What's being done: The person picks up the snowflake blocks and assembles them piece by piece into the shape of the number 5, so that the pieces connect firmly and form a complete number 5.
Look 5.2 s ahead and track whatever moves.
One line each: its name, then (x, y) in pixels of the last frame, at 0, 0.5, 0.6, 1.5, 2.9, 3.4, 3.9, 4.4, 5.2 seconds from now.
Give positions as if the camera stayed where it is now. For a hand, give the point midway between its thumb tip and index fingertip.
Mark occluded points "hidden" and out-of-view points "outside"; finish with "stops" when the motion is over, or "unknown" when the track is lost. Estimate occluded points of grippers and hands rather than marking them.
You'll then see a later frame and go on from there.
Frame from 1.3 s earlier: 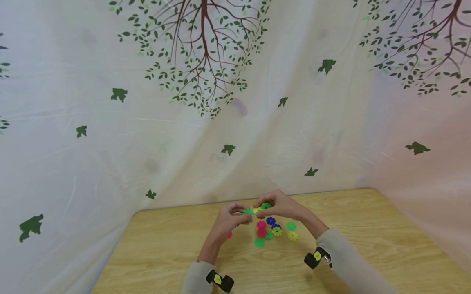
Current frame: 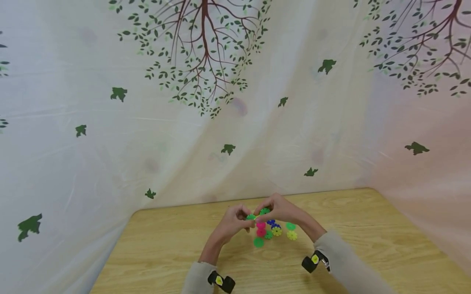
snowflake block assembly: (251, 218) (249, 213) (249, 213) (252, 209) (246, 205) (246, 205) (246, 206) (243, 204) (242, 204)
green snowflake block: (264, 212) (262, 205) (263, 202) (259, 194) (246, 188) (245, 188) (243, 189) (240, 187) (239, 186)
yellow snowflake block: (292, 235) (292, 235) (292, 235) (292, 235) (291, 234) (289, 233) (273, 222) (258, 212) (254, 212)
left hand: (255, 220) (253, 213) (253, 212) (253, 208) (247, 204) (247, 205) (247, 206) (244, 204) (243, 202)
right hand: (256, 219) (255, 211) (255, 209) (257, 201) (291, 235) (290, 232) (273, 220) (260, 212) (257, 213)

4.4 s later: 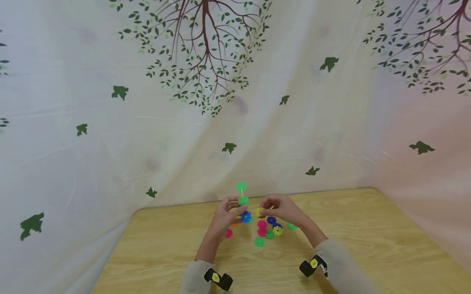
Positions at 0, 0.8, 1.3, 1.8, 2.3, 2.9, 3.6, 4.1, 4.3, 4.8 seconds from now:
right hand: (261, 211) (257, 212) (256, 213) (257, 210) (258, 210) (257, 210) (256, 212) (260, 213) (266, 213) (288, 220)

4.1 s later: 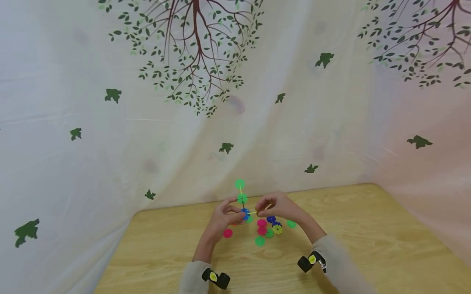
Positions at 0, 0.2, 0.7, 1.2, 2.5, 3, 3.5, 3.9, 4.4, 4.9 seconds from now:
green snowflake block: (291, 224) (291, 224) (291, 224) (290, 224) (282, 220) (268, 210) (261, 207) (259, 208) stops
right hand: (258, 213) (265, 213) (287, 219) (291, 223) (282, 219) (269, 208) (263, 205) (261, 207) stops

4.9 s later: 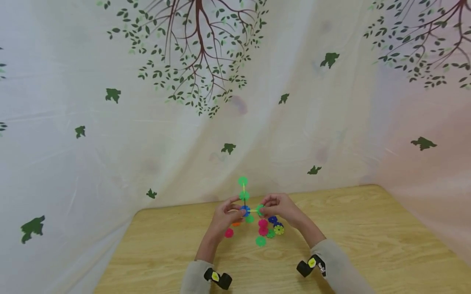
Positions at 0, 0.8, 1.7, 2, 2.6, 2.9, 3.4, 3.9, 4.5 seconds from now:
left hand: (244, 205) (246, 210) (248, 211) (249, 212) (253, 215) stops
right hand: (261, 208) (257, 212) (257, 213) (257, 212) (258, 212) (260, 212) (266, 217) (278, 228) (279, 231)

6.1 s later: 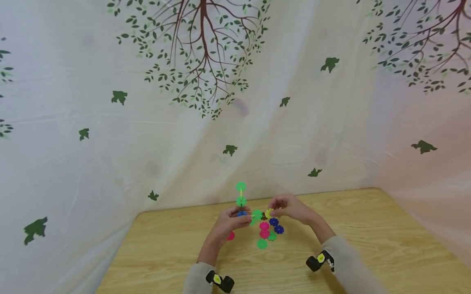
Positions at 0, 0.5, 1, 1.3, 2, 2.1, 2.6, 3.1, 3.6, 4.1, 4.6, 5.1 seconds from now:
green snowflake block: (241, 187) (238, 185) (237, 185) (237, 184) (228, 188) (228, 188) (230, 186) (231, 184) (233, 185) (233, 183) (235, 185) (235, 186)
yellow snowflake block: (251, 216) (249, 214) (249, 213) (249, 213) (243, 215) stops
yellow snowflake block: (269, 213) (264, 208) (262, 209) (262, 209) (258, 211) (257, 212) (256, 212) (256, 213) (256, 213) stops
right hand: (270, 212) (266, 208) (265, 209) (264, 209) (259, 213) (259, 213) (257, 213) (258, 214) (259, 214) (258, 214) (258, 216) (265, 215)

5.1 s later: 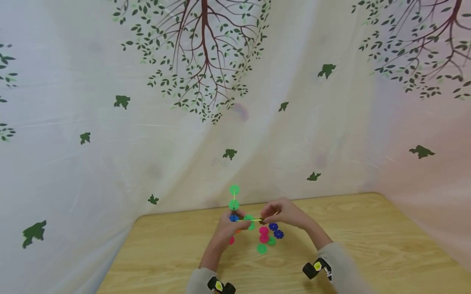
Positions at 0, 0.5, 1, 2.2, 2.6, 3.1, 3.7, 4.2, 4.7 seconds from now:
pink snowflake block: (264, 238) (264, 238) (263, 238) (267, 210) (262, 213) stops
right hand: (264, 218) (267, 231) (262, 238) (267, 208) (263, 211) stops

